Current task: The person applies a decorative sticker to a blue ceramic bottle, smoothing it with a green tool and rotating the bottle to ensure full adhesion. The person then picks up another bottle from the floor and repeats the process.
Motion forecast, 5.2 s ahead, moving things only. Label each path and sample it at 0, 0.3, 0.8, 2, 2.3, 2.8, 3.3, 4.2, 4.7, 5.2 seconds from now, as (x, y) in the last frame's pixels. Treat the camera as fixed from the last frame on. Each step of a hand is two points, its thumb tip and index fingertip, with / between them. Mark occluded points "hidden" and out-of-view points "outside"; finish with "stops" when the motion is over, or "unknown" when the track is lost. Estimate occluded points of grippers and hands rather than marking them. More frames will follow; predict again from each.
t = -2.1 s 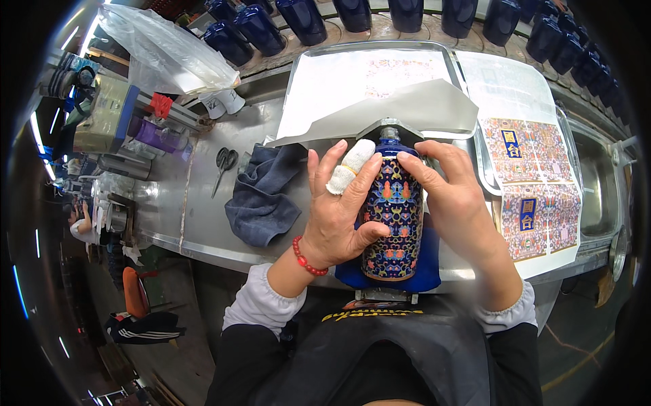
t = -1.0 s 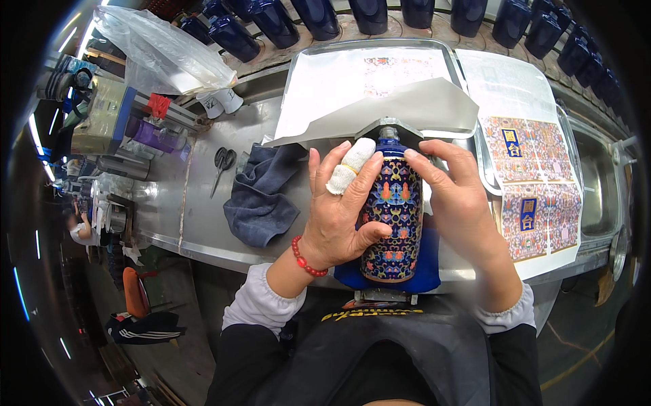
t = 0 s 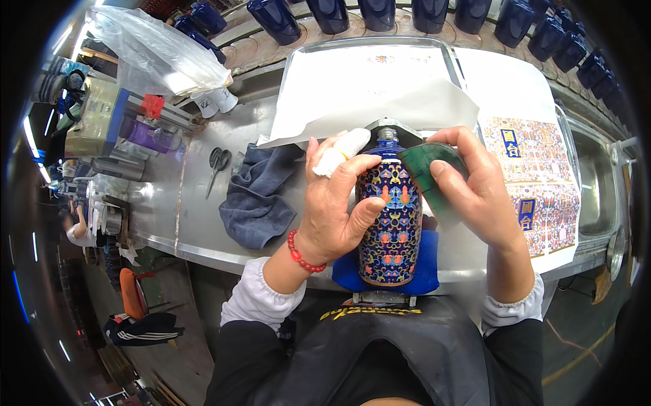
green plastic scraper: (431, 175) (441, 172) (448, 181) hidden hidden hidden hidden (412, 201) (404, 273) (430, 238)
left hand: (389, 206)/(376, 159) (396, 207)/(384, 158) (417, 236)/(407, 169) (406, 265)/(375, 179) (400, 255)/(375, 170) (395, 264)/(373, 177) (400, 273)/(377, 190) (380, 296)/(333, 203) (390, 310)/(364, 233) (375, 307)/(361, 249)
right hand: (437, 164)/(430, 143) (448, 163)/(444, 141) (457, 177)/(455, 152) (419, 212)/(404, 176) (424, 210)/(405, 174) (421, 216)/(404, 180) (417, 230)/(400, 197) (400, 224)/(403, 212) (419, 261)/(408, 256) (424, 262)/(420, 248)

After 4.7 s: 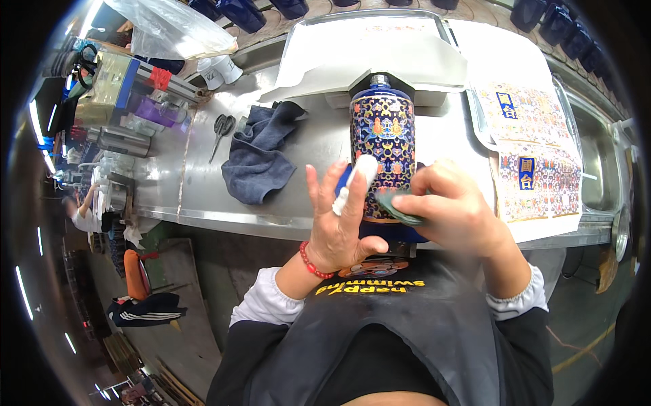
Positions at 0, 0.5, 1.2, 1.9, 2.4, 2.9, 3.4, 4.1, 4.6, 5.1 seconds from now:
green plastic scraper: (400, 207) (425, 172) (384, 234) (428, 218) (423, 220) (417, 217) (447, 210) (411, 255) (409, 255) (426, 247)
left hand: (388, 254)/(359, 171) (372, 251)/(358, 191) (378, 220)/(341, 161) (374, 228)/(348, 144) (381, 217)/(360, 143) (378, 217)/(355, 141) (391, 227)/(362, 154) (376, 229)/(387, 205) (383, 233)/(391, 203) (389, 249)/(402, 225)
right hand: (416, 198)/(402, 186) (421, 200)/(415, 180) (405, 237)/(396, 225) (429, 199)/(425, 174) (426, 213)/(432, 181) (418, 213)/(425, 181) (449, 211)/(458, 186) (416, 252)/(417, 229) (413, 251)/(414, 229) (433, 245)/(434, 225)

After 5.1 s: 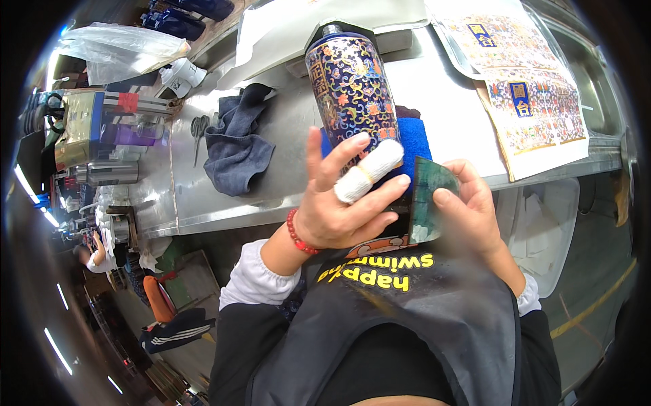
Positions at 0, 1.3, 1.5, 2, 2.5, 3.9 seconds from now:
green plastic scraper: (429, 197) (396, 196) (397, 203) (408, 203) (400, 186) hidden
left hand: (387, 207)/(395, 177) (364, 168)/(322, 104) (364, 166)/(321, 104) (376, 177)/(322, 107) (364, 169)/(326, 104) (375, 181)/(324, 112)
right hand: (436, 193)/(433, 171) (419, 203)/(401, 194) (419, 206)/(402, 201) (424, 197)/(403, 182) (422, 201)/(398, 188) (424, 175)/(380, 163)

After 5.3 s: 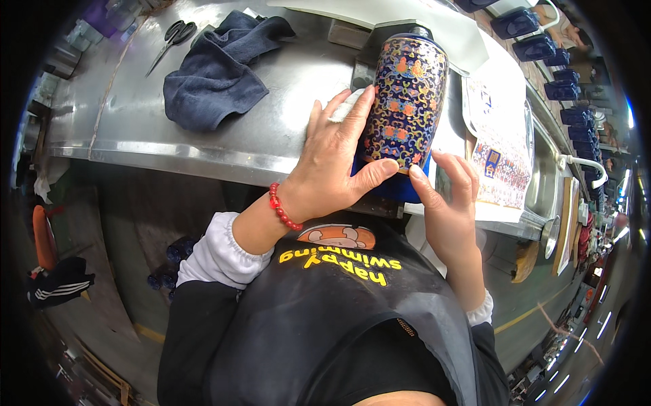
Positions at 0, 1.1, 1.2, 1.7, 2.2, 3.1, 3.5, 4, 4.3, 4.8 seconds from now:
blue ceramic bottle with patterned decal: (406, 101) (402, 102) (404, 101) (413, 92) (414, 89) (418, 98) (402, 104) (403, 106) (410, 101) (415, 100)
green plastic scraper: hidden (421, 183) (419, 181) (452, 138) (455, 145) (451, 118) (440, 48) (423, 177) (450, 118) (440, 115)
left hand: (396, 171)/(368, 88) (367, 219)/(359, 159) (368, 224)/(370, 173) (425, 206)/(431, 129) (441, 163)/(421, 79) (438, 127)/(427, 61) (386, 181)/(373, 93) (382, 182)/(363, 92) (413, 196)/(384, 78) (432, 185)/(403, 71)
right hand: (426, 191)/(410, 172) (423, 174)/(424, 162) (423, 174)/(426, 162) (453, 129)/(454, 121) (458, 133)/(461, 123) (453, 111)/(455, 101) (434, 59)/(441, 48) (432, 184)/(428, 164) (463, 112)/(458, 94) (455, 105)/(451, 89)

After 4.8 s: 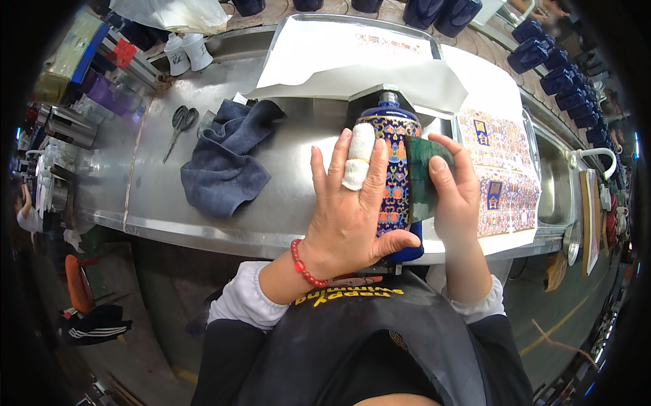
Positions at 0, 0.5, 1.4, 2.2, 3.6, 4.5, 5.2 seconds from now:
green plastic scraper: (423, 175) (436, 172) (395, 211) (443, 213) (432, 217) (428, 207) (433, 209)
left hand: (415, 250)/(377, 146) (427, 249)/(406, 146) (382, 240)/(351, 170) (382, 200)/(367, 145) (377, 199)/(363, 131) (399, 260)/(394, 216) (372, 201)/(344, 152)
right hand: (436, 162)/(431, 144) (441, 164)/(443, 152) (407, 216)/(401, 208) (439, 219)/(442, 206) (430, 222)/(431, 209) (428, 202)/(429, 195) (431, 210)/(434, 196)

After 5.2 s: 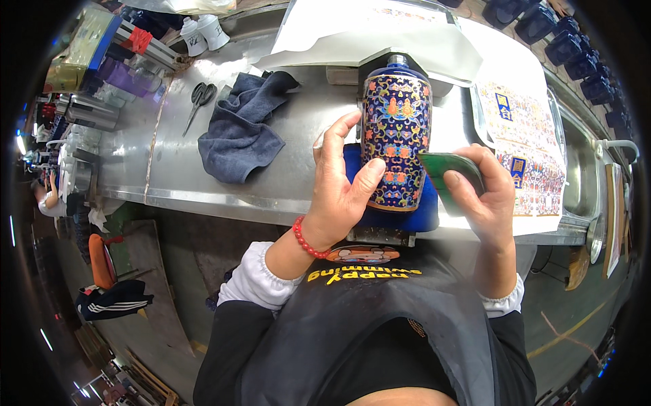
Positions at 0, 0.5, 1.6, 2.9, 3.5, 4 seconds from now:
green plastic scraper: (448, 175) (424, 180) (454, 176) (427, 128) hidden hidden
left hand: (382, 164)/(354, 115) (383, 166)/(359, 113) (401, 233)/(387, 164) (400, 210)/(360, 121) (408, 233)/(378, 123) (416, 234)/(381, 116)
right hand: (445, 176)/(448, 161) (440, 190)/(428, 175) (446, 185)/(446, 162) (427, 130)/(420, 108) (430, 174)/(414, 132) (425, 167)/(409, 133)

